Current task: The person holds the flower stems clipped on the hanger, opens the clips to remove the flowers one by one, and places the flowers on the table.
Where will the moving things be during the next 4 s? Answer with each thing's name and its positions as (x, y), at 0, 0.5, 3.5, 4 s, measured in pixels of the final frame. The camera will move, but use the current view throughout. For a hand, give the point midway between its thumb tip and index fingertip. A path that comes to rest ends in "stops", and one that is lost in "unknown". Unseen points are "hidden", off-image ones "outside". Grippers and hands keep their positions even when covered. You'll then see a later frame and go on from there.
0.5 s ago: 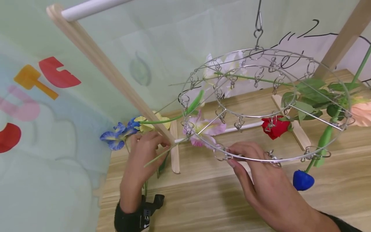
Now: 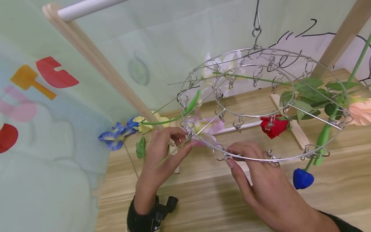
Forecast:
pink iris flower: (205, 130) (205, 130) (163, 163) (146, 173)
round metal clip hanger: (264, 102) (265, 103) (258, 112) (220, 115)
left hand: (183, 139) (189, 144) (192, 180) (174, 187)

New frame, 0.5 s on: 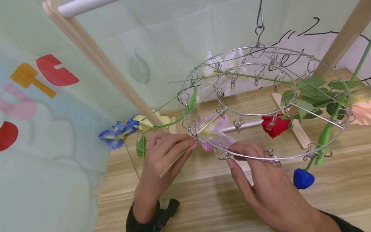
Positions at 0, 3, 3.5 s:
pink iris flower: (212, 133) (163, 163) (145, 174)
round metal clip hanger: (267, 102) (261, 110) (222, 114)
left hand: (190, 143) (194, 179) (175, 186)

